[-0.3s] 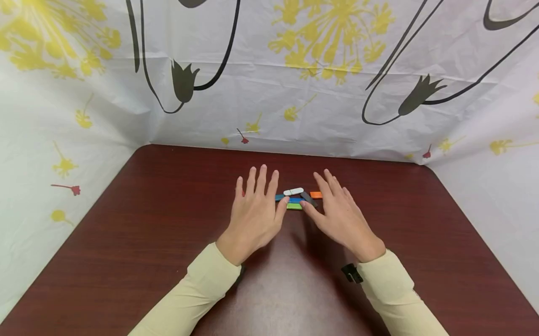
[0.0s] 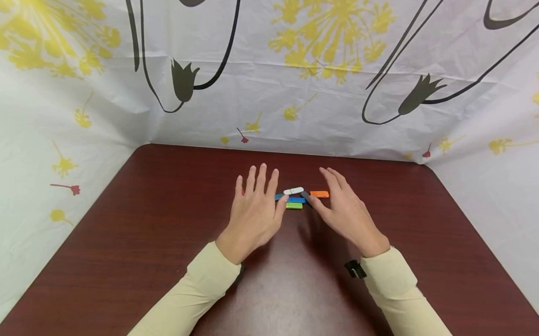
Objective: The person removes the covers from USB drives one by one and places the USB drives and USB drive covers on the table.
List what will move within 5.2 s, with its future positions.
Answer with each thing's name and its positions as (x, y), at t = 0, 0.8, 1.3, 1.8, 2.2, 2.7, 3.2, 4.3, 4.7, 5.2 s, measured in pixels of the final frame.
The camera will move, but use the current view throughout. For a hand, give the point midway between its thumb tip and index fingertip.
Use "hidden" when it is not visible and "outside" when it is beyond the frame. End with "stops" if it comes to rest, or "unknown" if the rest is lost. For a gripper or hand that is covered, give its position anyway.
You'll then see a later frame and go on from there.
orange USB drive: (323, 194) (320, 194) (319, 199) (332, 213) (334, 213) (329, 193) (310, 197) (306, 201) (310, 201) (319, 195)
orange USB cap: (313, 194) (313, 194) (315, 198) (323, 216) (328, 212) (320, 189) (300, 194) (295, 202) (285, 195) (279, 186)
right hand: (322, 184) (320, 195) (320, 204) (334, 216) (339, 215) (333, 196) (313, 199) (306, 204) (312, 204) (322, 199)

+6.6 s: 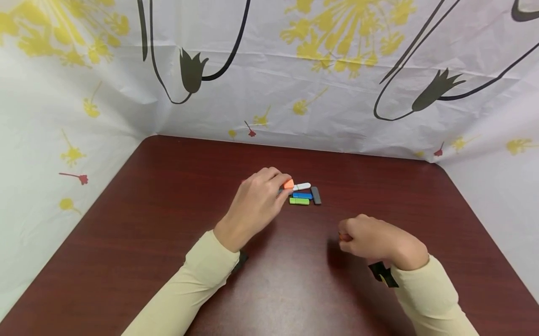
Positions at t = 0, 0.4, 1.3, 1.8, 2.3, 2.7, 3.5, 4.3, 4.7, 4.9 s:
orange USB drive: (344, 237) (344, 243) (344, 255) stops
orange USB cap: (289, 184) (289, 184) (295, 191) (317, 214) (331, 233) (334, 247) stops
left hand: (296, 187) (296, 188) (303, 194) (322, 217) (330, 237) (335, 247) (338, 251) (329, 224) (308, 185) (302, 178)
right hand: (351, 244) (352, 251) (344, 248) (349, 226) (354, 221) (355, 221) (355, 221) (352, 214) (346, 198) (342, 193)

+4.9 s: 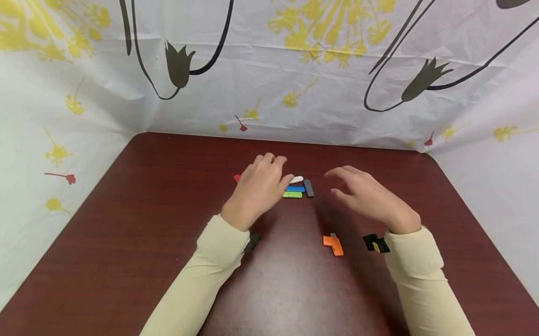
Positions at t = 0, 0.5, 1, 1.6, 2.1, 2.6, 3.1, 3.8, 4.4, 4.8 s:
gray USB drive: (308, 187) (308, 187) (311, 191) (322, 197) (324, 202) (323, 184) (311, 173) (307, 173) stops
gray USB cap: (310, 194) (310, 194) (312, 197) (320, 205) (316, 201) (315, 182) (301, 172) (294, 173) stops
left hand: (293, 170) (292, 170) (292, 170) (287, 169) (282, 167) (280, 165) (295, 169) (303, 176) stops
right hand: (333, 184) (317, 185) (319, 190) (326, 199) (331, 203) (332, 187) (320, 177) (313, 175) stops

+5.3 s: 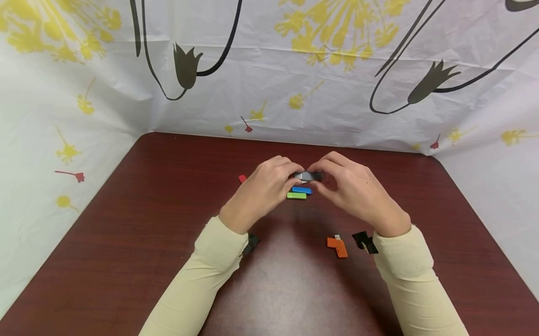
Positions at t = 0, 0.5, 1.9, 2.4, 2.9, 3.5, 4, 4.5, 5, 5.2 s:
gray USB drive: (312, 176) (309, 175) (310, 175) (310, 175) (339, 164) (337, 167) (326, 179) (317, 198) (311, 220) (312, 226)
gray USB cap: (298, 175) (296, 174) (296, 175) (296, 175) (272, 160) (280, 163) (282, 164) stops
left hand: (307, 179) (306, 176) (306, 176) (306, 176) (282, 161) (289, 164) (291, 166) stops
right hand: (316, 179) (314, 179) (315, 179) (316, 179) (345, 168) (346, 172) (339, 191) (328, 208) (321, 228) (319, 233)

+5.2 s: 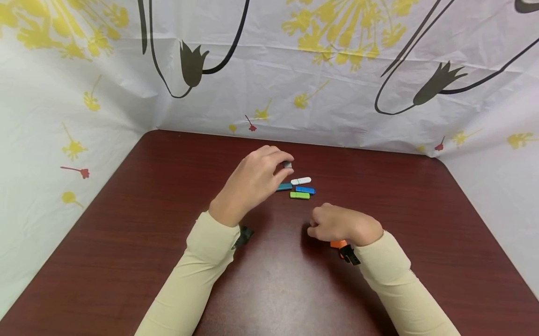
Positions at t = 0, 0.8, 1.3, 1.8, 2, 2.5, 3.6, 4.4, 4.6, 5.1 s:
gray USB drive: (316, 226) (319, 252) (317, 252) (317, 245) stops
gray USB cap: (288, 165) (287, 165) (288, 166) (293, 171) (295, 175) (301, 202) hidden (309, 239) stops
left hand: (298, 168) (297, 168) (297, 169) (302, 173) (305, 178) (306, 209) (312, 237) (307, 231) (301, 214) (282, 176)
right hand: (322, 233) (323, 249) (322, 249) (329, 213) (337, 197) (352, 184) (349, 187) (349, 187) (348, 185) (326, 184)

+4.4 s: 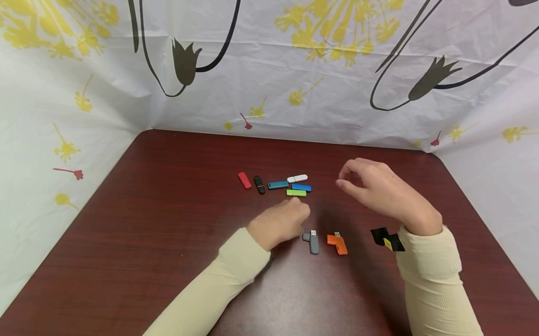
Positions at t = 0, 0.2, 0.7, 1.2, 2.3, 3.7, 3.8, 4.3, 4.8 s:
lime green USB drive: (296, 192) (296, 192) (296, 192) (296, 192) (295, 194) (299, 191) (298, 187) (293, 174) (292, 172)
left hand: (304, 228) (297, 211) (278, 174) (271, 163) (275, 166) (279, 168) (280, 168) (291, 176) (292, 174)
right hand: (344, 183) (343, 182) (322, 181) (310, 178) (301, 198) (309, 194) (309, 191) (303, 178) (302, 176)

